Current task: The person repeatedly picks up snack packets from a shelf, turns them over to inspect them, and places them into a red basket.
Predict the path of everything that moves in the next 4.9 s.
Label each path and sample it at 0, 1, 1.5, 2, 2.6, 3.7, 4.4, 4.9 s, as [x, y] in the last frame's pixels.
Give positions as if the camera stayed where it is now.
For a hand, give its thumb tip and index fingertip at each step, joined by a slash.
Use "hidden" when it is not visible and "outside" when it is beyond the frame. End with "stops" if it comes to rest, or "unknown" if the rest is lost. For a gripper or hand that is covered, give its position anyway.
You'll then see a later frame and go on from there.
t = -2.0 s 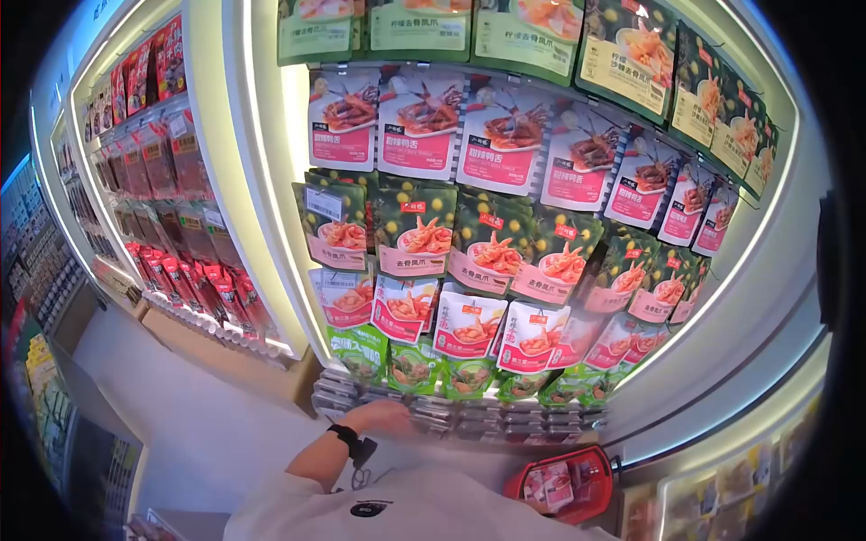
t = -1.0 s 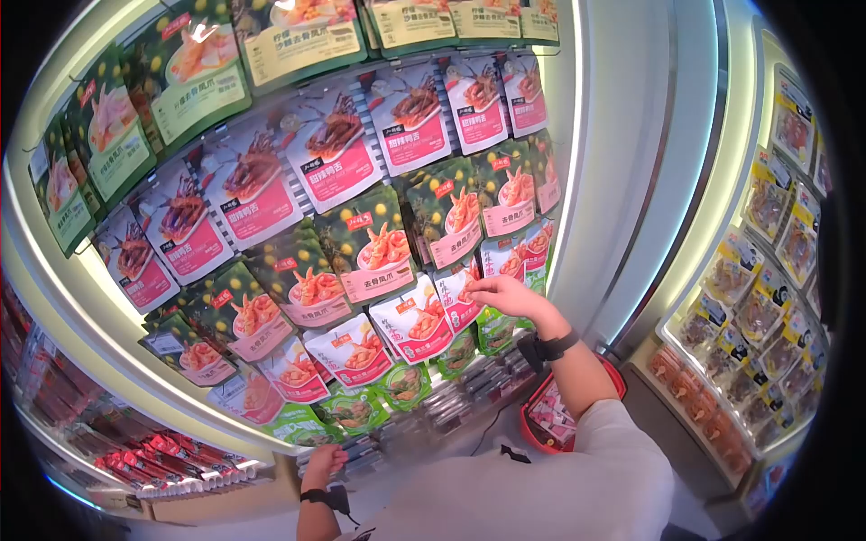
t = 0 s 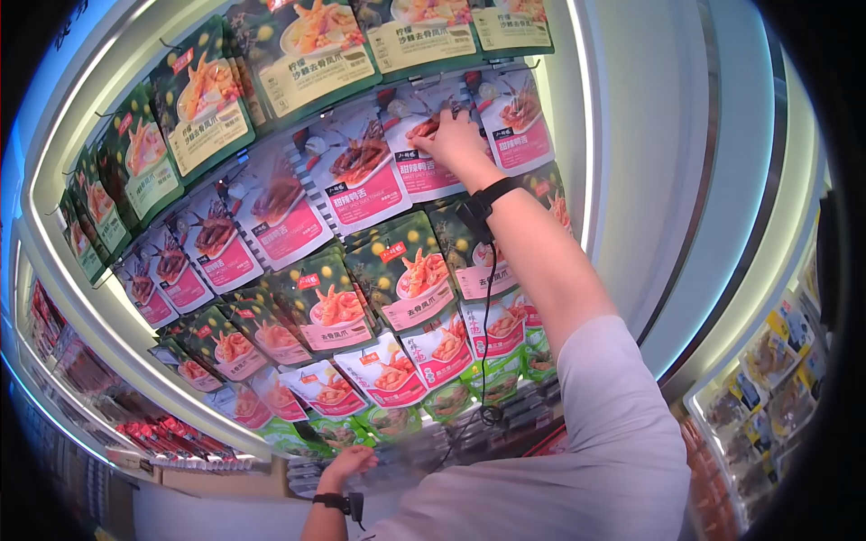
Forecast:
left hand: [369, 451]/[373, 453] [376, 459]/[380, 462] [379, 460]/[382, 463] [378, 457]/[382, 461] [376, 454]/[379, 458] [301, 411]/[302, 406] [150, 291]/[139, 281] [172, 260]/[153, 239]
right hand: [417, 140]/[449, 111] [534, 107]/[530, 111] [535, 104]/[530, 108] [526, 94]/[547, 86] [499, 102]/[525, 90] [527, 133]/[543, 125] [332, 234]/[344, 233] [226, 238]/[228, 222]

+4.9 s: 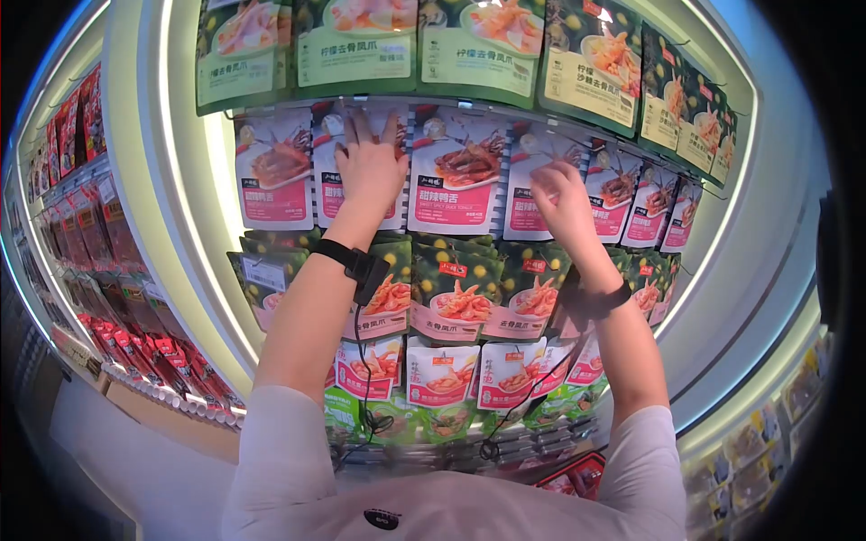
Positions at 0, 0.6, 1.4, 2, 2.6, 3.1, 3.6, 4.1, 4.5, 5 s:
left hand: [402, 157]/[395, 115] [403, 138]/[382, 100] [403, 139]/[377, 99] [527, 216]/[515, 173] [573, 159]/[556, 143] [570, 157]/[555, 158] [584, 178]/[567, 161] [641, 178]/[632, 159] [639, 167]/[630, 155] [628, 158]/[619, 150]
right hand: [540, 188]/[545, 174] [533, 148]/[549, 121] [533, 147]/[560, 121] [568, 173]/[583, 160] [623, 166]/[627, 166] [622, 152]/[619, 147] [654, 181]/[658, 179] [670, 177]/[670, 175] [671, 175]/[669, 174] [679, 185]/[678, 186]

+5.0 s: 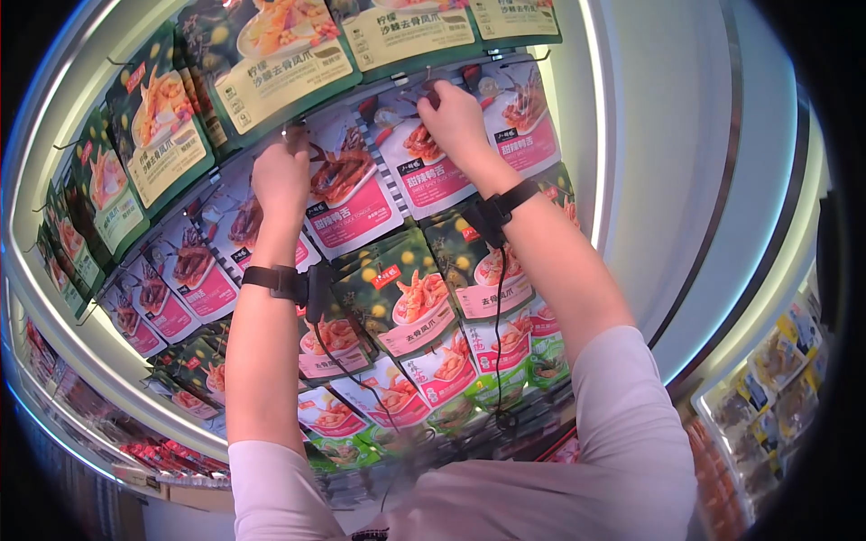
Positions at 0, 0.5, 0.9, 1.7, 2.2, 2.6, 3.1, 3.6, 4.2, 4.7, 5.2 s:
left hand: [300, 141]/[294, 138] [298, 141]/[290, 147] [296, 148]/[289, 149] [397, 181]/[383, 169] [435, 163]/[421, 144] [494, 154]/[476, 130] [498, 150]/[479, 128] [495, 150]/[474, 123] [496, 149]/[472, 126] [494, 148]/[468, 126] [502, 150]/[467, 120]
right hand: [429, 97]/[436, 97] [512, 69]/[512, 60] [511, 67]/[506, 61] [456, 155]/[466, 155] [536, 109]/[554, 104] [529, 130]/[549, 117] [521, 93]/[538, 73] [506, 70]/[505, 69] [503, 67]/[501, 66] [514, 79]/[524, 71] [527, 109]/[541, 108]

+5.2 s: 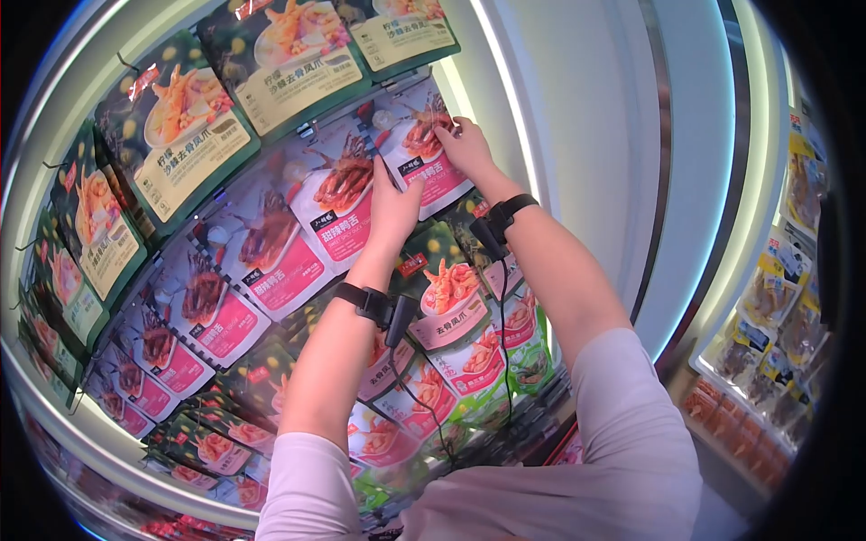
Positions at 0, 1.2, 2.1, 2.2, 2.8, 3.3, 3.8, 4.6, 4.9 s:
pink and white duck tongue snack packet: [206, 300] [206, 300] [206, 300] [206, 300] [206, 300] [206, 300] [199, 301] [215, 292] [219, 289]
left hand: [418, 178]/[379, 156] [356, 294]/[336, 261] [321, 363]/[305, 330] [323, 362]/[307, 329] [312, 369]/[296, 339] [293, 349]/[276, 326] [220, 332]/[203, 322] [203, 352]/[202, 352] [208, 351]/[209, 356]
right hand: [438, 129]/[454, 123] [445, 133]/[466, 121] [300, 227]/[303, 164] [299, 227]/[298, 163] [321, 197]/[349, 140] [338, 200]/[363, 150] [337, 201]/[358, 151] [226, 299]/[229, 275] [230, 291]/[236, 275]

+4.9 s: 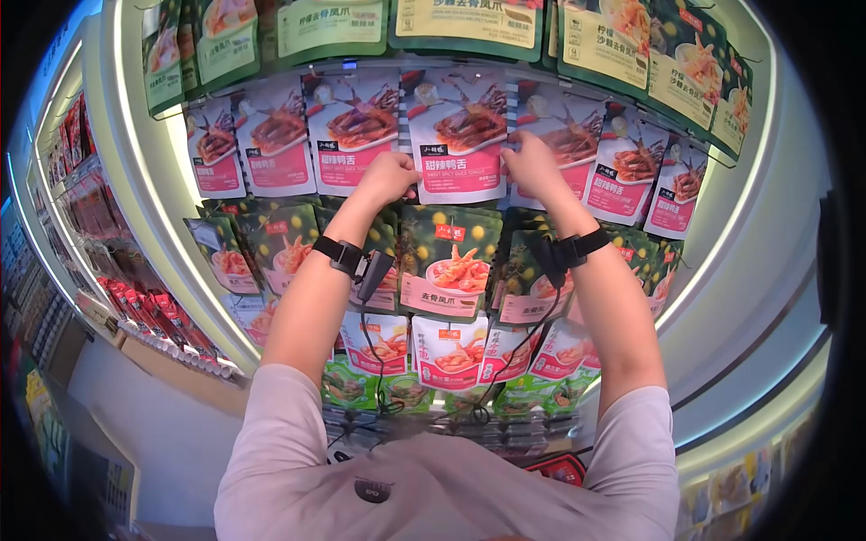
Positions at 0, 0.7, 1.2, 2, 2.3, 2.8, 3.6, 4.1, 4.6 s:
left hand: [421, 174]/[415, 179] [403, 172]/[400, 180] [407, 150]/[396, 131] [420, 156]/[408, 140] [416, 166]/[405, 149] [405, 164]/[397, 162] [410, 161]/[403, 169] [404, 166]/[397, 175] [407, 168]/[404, 176]
right hand: [504, 150]/[509, 142] [502, 159]/[501, 164] [499, 173]/[494, 183] [497, 175]/[493, 188] [496, 178]/[495, 192] [494, 172]/[497, 184] [492, 152]/[501, 165] [499, 158]/[508, 176] [492, 165]/[500, 178]

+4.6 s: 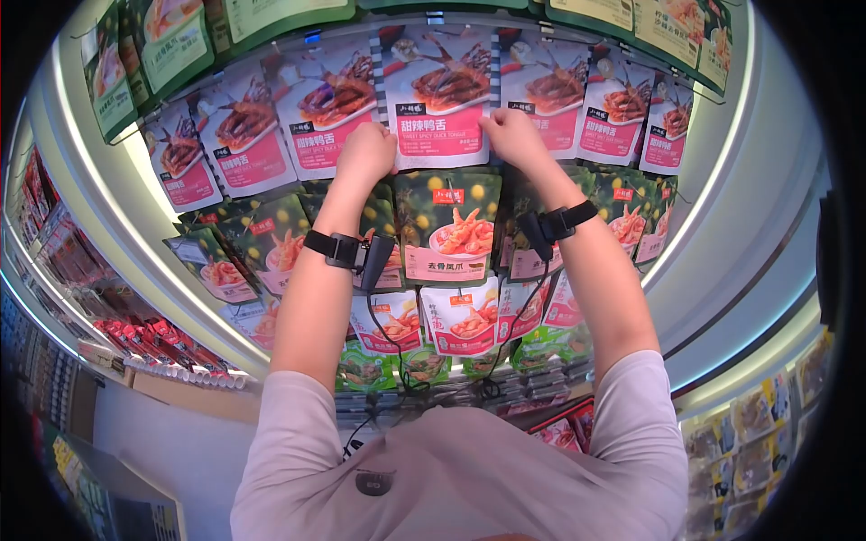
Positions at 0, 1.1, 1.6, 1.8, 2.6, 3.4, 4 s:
left hand: [391, 136]/[389, 145] [385, 138]/[375, 143] [407, 151]/[396, 145] [459, 149]/[446, 142] [576, 342]/[573, 325] [401, 429]/[407, 403] [407, 458]/[416, 436]
right hand: [482, 121]/[491, 133] [488, 127]/[497, 143] [547, 117]/[551, 132] [585, 105]/[583, 113] [677, 276]/[668, 277] [533, 449]/[535, 449] [527, 485]/[525, 488]

